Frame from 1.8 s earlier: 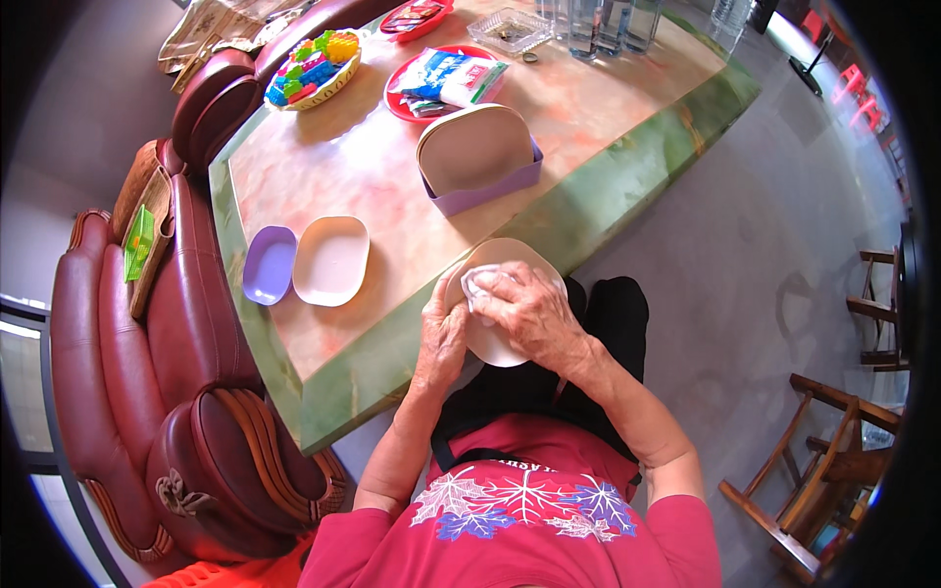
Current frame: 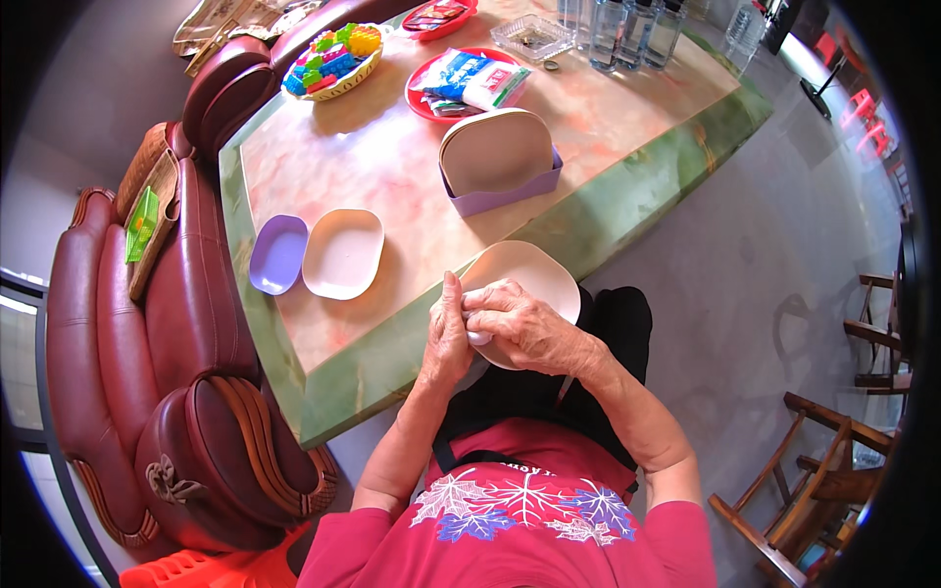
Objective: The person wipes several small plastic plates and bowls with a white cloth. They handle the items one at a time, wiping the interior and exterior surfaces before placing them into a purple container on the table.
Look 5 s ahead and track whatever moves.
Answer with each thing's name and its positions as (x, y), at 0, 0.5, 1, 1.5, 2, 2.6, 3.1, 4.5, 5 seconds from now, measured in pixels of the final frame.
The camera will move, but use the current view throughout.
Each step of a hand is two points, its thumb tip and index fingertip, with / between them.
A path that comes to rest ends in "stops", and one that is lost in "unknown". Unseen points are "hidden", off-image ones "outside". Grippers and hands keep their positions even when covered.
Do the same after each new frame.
beige plastic plate: (518, 303) (511, 293) (514, 296) (515, 295) (517, 296) (516, 297) (513, 296) (518, 298) (500, 290)
white cloth: (478, 318) (491, 297) (497, 262) (499, 325) (490, 275) (552, 266) (535, 281) (540, 379) (507, 376)
left hand: (451, 279)/(482, 281) (466, 287)/(472, 272) (474, 287)/(481, 270) (471, 291)/(478, 271) (466, 282)/(483, 276) (479, 291)/(485, 274) (476, 294)/(482, 272) (478, 289)/(486, 279) (458, 290)/(460, 276)
right hand: (480, 337)/(464, 320) (505, 338)/(481, 301) (504, 276)/(497, 256) (512, 345)/(500, 315) (496, 293)/(488, 260) (550, 288)/(552, 272) (548, 286)/(546, 269) (545, 377)/(534, 366) (517, 370)/(504, 355)

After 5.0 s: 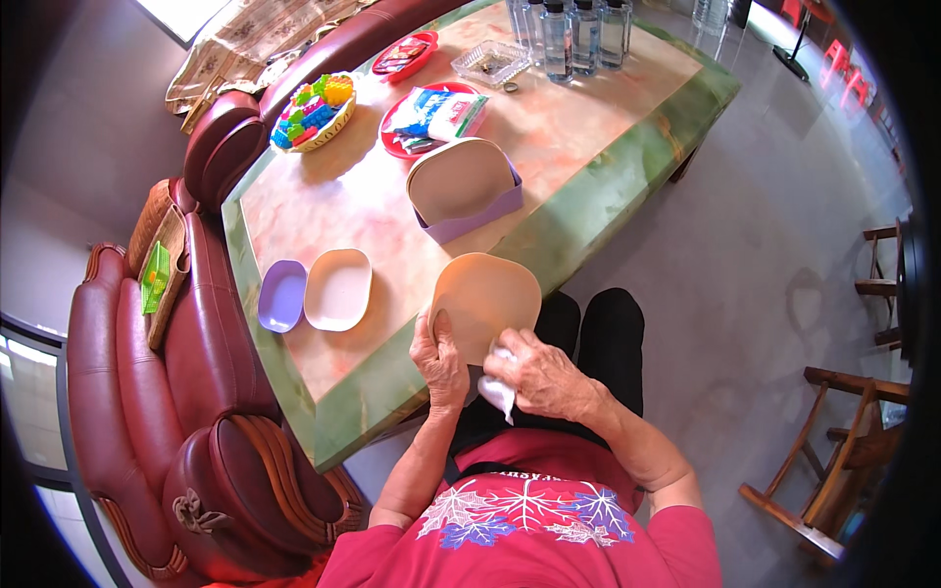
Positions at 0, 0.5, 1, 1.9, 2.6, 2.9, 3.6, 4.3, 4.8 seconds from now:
beige plastic plate: (485, 307) (483, 301) (517, 324) (441, 224) (468, 194) (464, 183) stops
beige plastic bowl: (338, 290) (338, 290) (338, 290) (338, 290) (338, 290) (338, 290) (337, 288) (437, 322) (456, 335)
white cloth: (498, 387) (537, 347) (576, 303) (583, 351) (582, 349) (580, 349) (579, 348) (580, 350) (481, 329)
left hand: (442, 311)/(444, 299) (473, 315)/(464, 300) (502, 325)/(495, 306) (402, 230)/(391, 229) (429, 196)/(432, 179) (433, 189)/(423, 170) (375, 303)/(359, 291) (453, 361)/(431, 341) (420, 322)/(415, 317)
right hand: (507, 380)/(493, 368) (516, 346)/(540, 313) (553, 298)/(533, 283) (580, 323)/(580, 329) (580, 325)/(574, 327) (579, 328)/(571, 331) (577, 325)/(571, 325) (575, 329)/(575, 325) (480, 338)/(466, 318)

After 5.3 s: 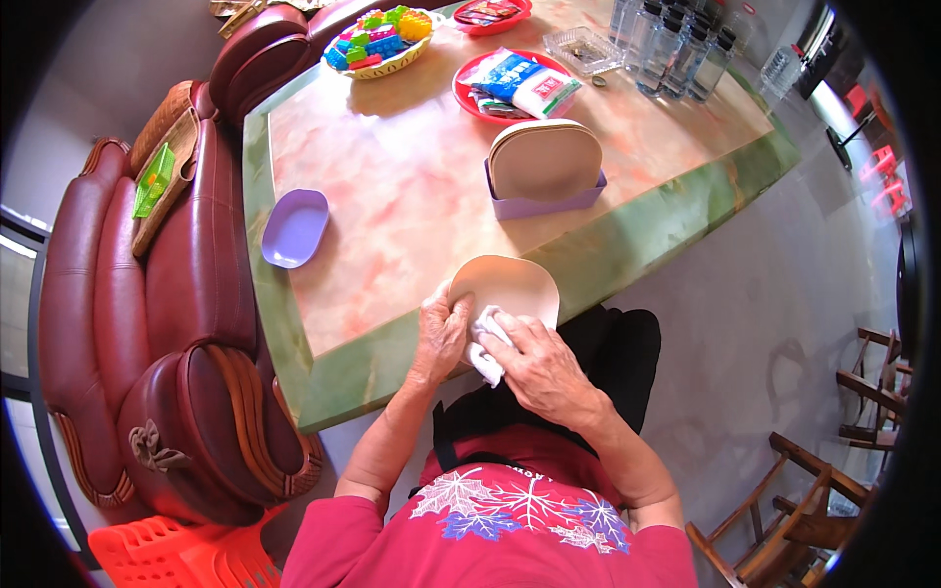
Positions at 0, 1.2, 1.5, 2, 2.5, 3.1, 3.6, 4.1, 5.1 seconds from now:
white cloth: (488, 344) (489, 284) (504, 307) (492, 287) (472, 329) (503, 264) (500, 357) (476, 306) (482, 358)
left hand: (469, 293)/(475, 283) (471, 290)/(483, 277) (476, 294)/(485, 282) (462, 282)/(477, 286) (441, 274)/(467, 303) (456, 279)/(474, 283) (465, 286)/(475, 279) (444, 273)/(472, 296) (466, 288)/(478, 277)
right hand: (504, 367)/(484, 330) (504, 297)/(495, 267) (523, 346)/(493, 301) (514, 296)/(508, 282) (467, 344)/(464, 316) (501, 270)/(510, 260) (526, 361)/(510, 350) (481, 329)/(469, 305) (501, 372)/(491, 360)

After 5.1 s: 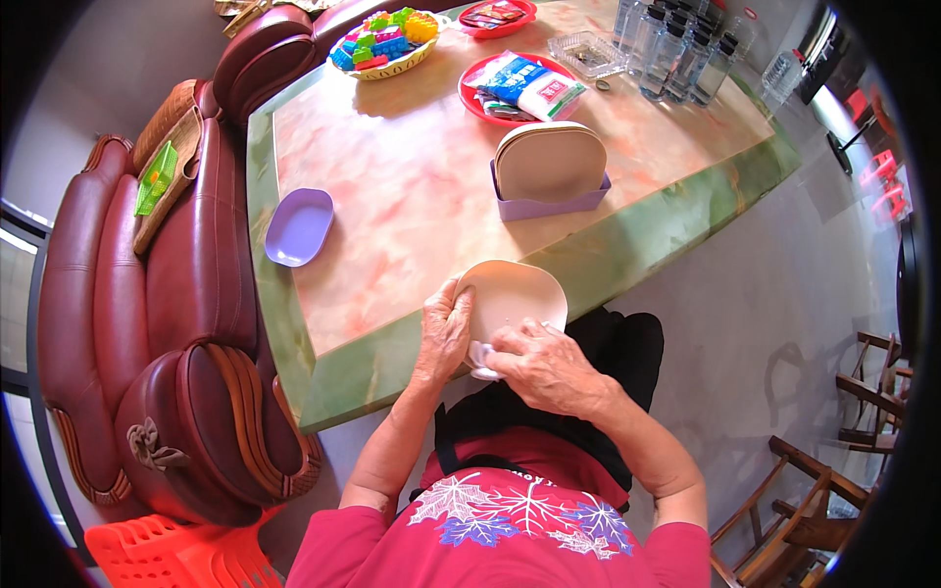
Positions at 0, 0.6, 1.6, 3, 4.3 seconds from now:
beige plastic bowl: (510, 312) (507, 315) (537, 308) (555, 308) (548, 327)
white cloth: (485, 359) (495, 281) (559, 357) (493, 342) (583, 290)
left hand: (470, 289)/(482, 278) (465, 280)/(478, 278) (515, 338)/(519, 295) (533, 358)/(522, 304) (556, 367)/(555, 329)
right hand: (504, 373)/(495, 361) (500, 288)/(504, 277) (559, 365)/(560, 355) (504, 356)/(502, 324) (576, 306)/(581, 273)

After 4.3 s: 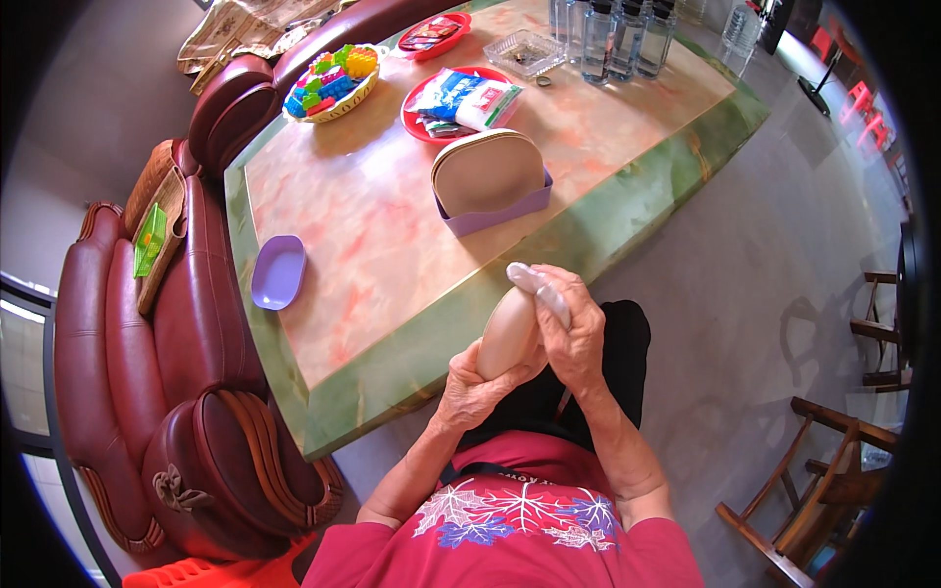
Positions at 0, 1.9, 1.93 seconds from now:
white cloth: (538, 291) (512, 309) (519, 308)
left hand: (525, 370)/(520, 333) (501, 354)/(489, 312) (505, 356)/(493, 314)
right hand: (534, 307)/(533, 275) (520, 324)/(519, 294) (519, 325)/(517, 294)

